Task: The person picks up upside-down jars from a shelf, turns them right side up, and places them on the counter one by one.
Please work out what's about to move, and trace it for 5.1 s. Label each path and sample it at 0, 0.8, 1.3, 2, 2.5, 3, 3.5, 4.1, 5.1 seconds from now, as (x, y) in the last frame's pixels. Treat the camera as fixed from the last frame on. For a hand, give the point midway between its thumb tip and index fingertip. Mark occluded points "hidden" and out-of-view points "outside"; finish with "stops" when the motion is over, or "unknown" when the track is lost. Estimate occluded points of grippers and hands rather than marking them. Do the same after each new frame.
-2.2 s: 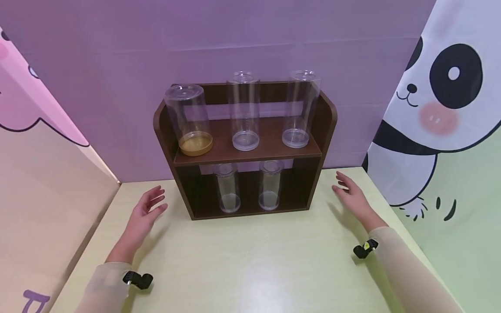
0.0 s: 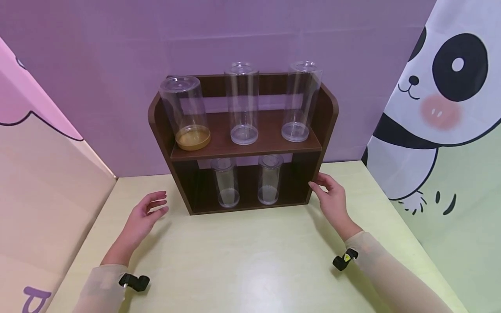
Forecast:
small clear plastic jar with lid: (226, 183) (226, 183) (226, 183) (226, 183) (226, 183) (226, 182) (226, 181) (226, 188) (238, 209)
left hand: (163, 199) (178, 206) (199, 209) (211, 198) (216, 193) (219, 190) (220, 190) (220, 196) (231, 218)

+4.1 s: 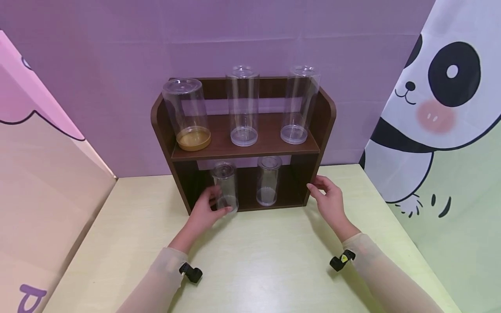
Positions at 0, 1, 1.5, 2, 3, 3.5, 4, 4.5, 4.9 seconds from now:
small clear plastic jar with lid: (225, 189) (237, 210) (241, 211) (247, 214) (251, 215) (253, 213) (251, 210) stops
left hand: (220, 197) (230, 218) (232, 220) (239, 222) (242, 225) (240, 225) (225, 219) (217, 214) (216, 211)
right hand: (299, 180) (300, 181) (298, 186) (256, 193) (246, 196) (250, 193) (266, 200) (268, 208) (270, 211)

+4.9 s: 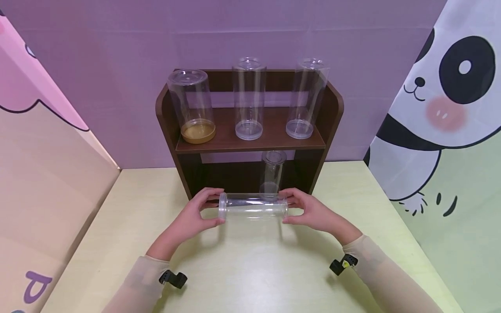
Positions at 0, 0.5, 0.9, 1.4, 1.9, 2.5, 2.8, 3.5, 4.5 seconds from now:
small clear plastic jar with lid: (253, 206) (249, 202) (247, 206) (250, 206) (249, 206) (228, 207) (212, 205) (188, 202) (190, 201)
left hand: (219, 205) (220, 193) (228, 186) (239, 185) (242, 187) (220, 188) (203, 187) (177, 185) (179, 186)
right hand: (273, 206) (267, 214) (255, 221) (245, 222) (244, 222) (251, 220) (255, 218) stops

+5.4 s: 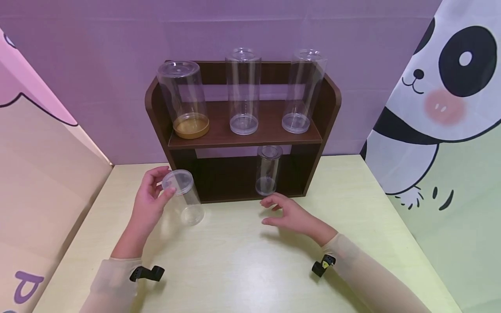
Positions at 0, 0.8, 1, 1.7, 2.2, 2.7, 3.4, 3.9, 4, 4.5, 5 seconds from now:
small clear plastic jar with lid: (268, 170) (268, 170) (268, 170) (268, 170) (268, 170) (268, 170) (267, 171) (266, 178) (266, 180) (261, 190) (257, 199)
left hand: (167, 177) (162, 148) stops
right hand: (255, 212) (257, 213) (258, 213) (265, 199) (266, 183) (263, 179) (260, 179) (259, 185) (258, 186) (254, 197) (251, 208)

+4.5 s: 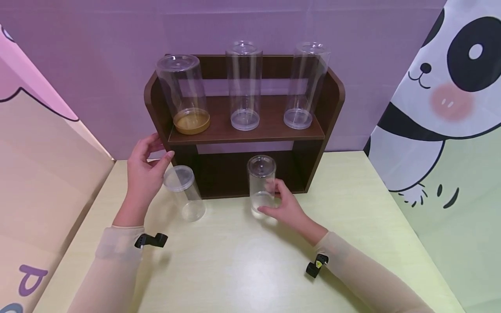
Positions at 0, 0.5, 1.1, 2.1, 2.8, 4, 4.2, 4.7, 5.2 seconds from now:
small clear plastic jar with lid: (262, 187) (258, 196) (256, 197) (251, 203) (251, 198) (256, 197) stops
left hand: (164, 144) (163, 144) (176, 158) (246, 185) (232, 187) (220, 198) stops
right hand: (255, 194) (252, 205) (250, 205) (245, 210) (256, 206) (274, 195) (274, 195) (276, 194) (279, 189)

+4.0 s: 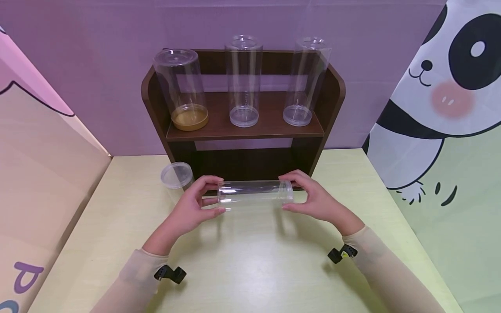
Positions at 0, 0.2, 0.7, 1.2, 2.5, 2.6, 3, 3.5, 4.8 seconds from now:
small clear plastic jar with lid: (255, 195) (254, 195) (254, 194) (255, 192) (259, 196) (257, 196) (253, 200) (252, 199) (234, 190)
left hand: (218, 195) (217, 195) (216, 196) (220, 197) (238, 212) (240, 212) (243, 215) (242, 214) (213, 222)
right hand: (273, 193) (273, 193) (275, 191) (278, 186) (260, 179) (258, 179) (249, 185) (247, 185) (227, 175)

